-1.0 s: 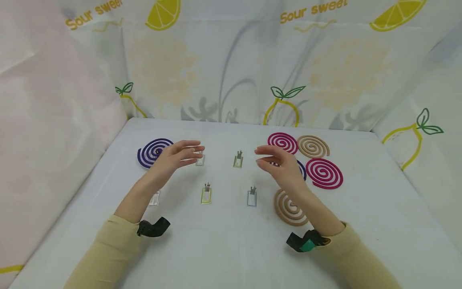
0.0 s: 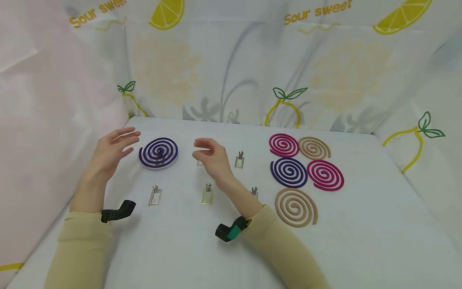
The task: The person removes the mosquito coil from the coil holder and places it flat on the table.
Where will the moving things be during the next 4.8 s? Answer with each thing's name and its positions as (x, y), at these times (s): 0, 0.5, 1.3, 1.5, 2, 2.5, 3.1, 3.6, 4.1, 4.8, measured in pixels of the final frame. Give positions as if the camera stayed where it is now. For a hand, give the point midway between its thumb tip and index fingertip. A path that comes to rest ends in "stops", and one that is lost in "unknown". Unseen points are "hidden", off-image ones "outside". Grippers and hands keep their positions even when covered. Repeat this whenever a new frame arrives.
purple spiral mosquito coil: (159, 152) (159, 152) (159, 152) (159, 152) (158, 152) (158, 151) (158, 150) (160, 149) (164, 148) (169, 148)
left hand: (131, 133) (125, 140) (134, 147) (136, 146) (135, 145) (136, 145) (136, 147) (136, 145) (139, 144) (146, 143)
right hand: (189, 148) (170, 147) (170, 157) (169, 157) (169, 156) (169, 156) (170, 154) (172, 153) (177, 151) (182, 149)

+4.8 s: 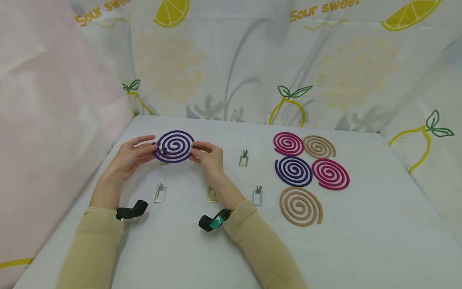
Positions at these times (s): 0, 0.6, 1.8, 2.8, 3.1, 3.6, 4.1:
purple spiral mosquito coil: (175, 146) (183, 148) (201, 149) (226, 157) (234, 159) (242, 164) (256, 171)
left hand: (151, 141) (161, 143) (181, 145) (205, 155) (213, 156) (222, 161) (237, 167)
right hand: (186, 147) (196, 149) (215, 150) (240, 156) (249, 159) (258, 164) (273, 167)

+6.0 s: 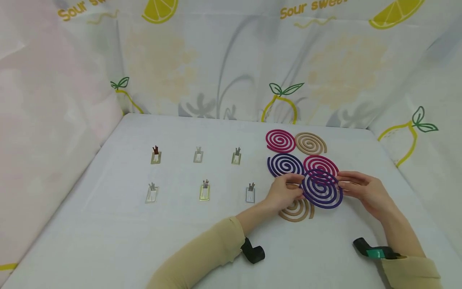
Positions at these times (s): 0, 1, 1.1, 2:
purple spiral mosquito coil: (322, 189) (334, 200) (335, 202) (335, 204)
left hand: (301, 186) (313, 200) (314, 201) (320, 201)
right hand: (336, 179) (346, 184) stops

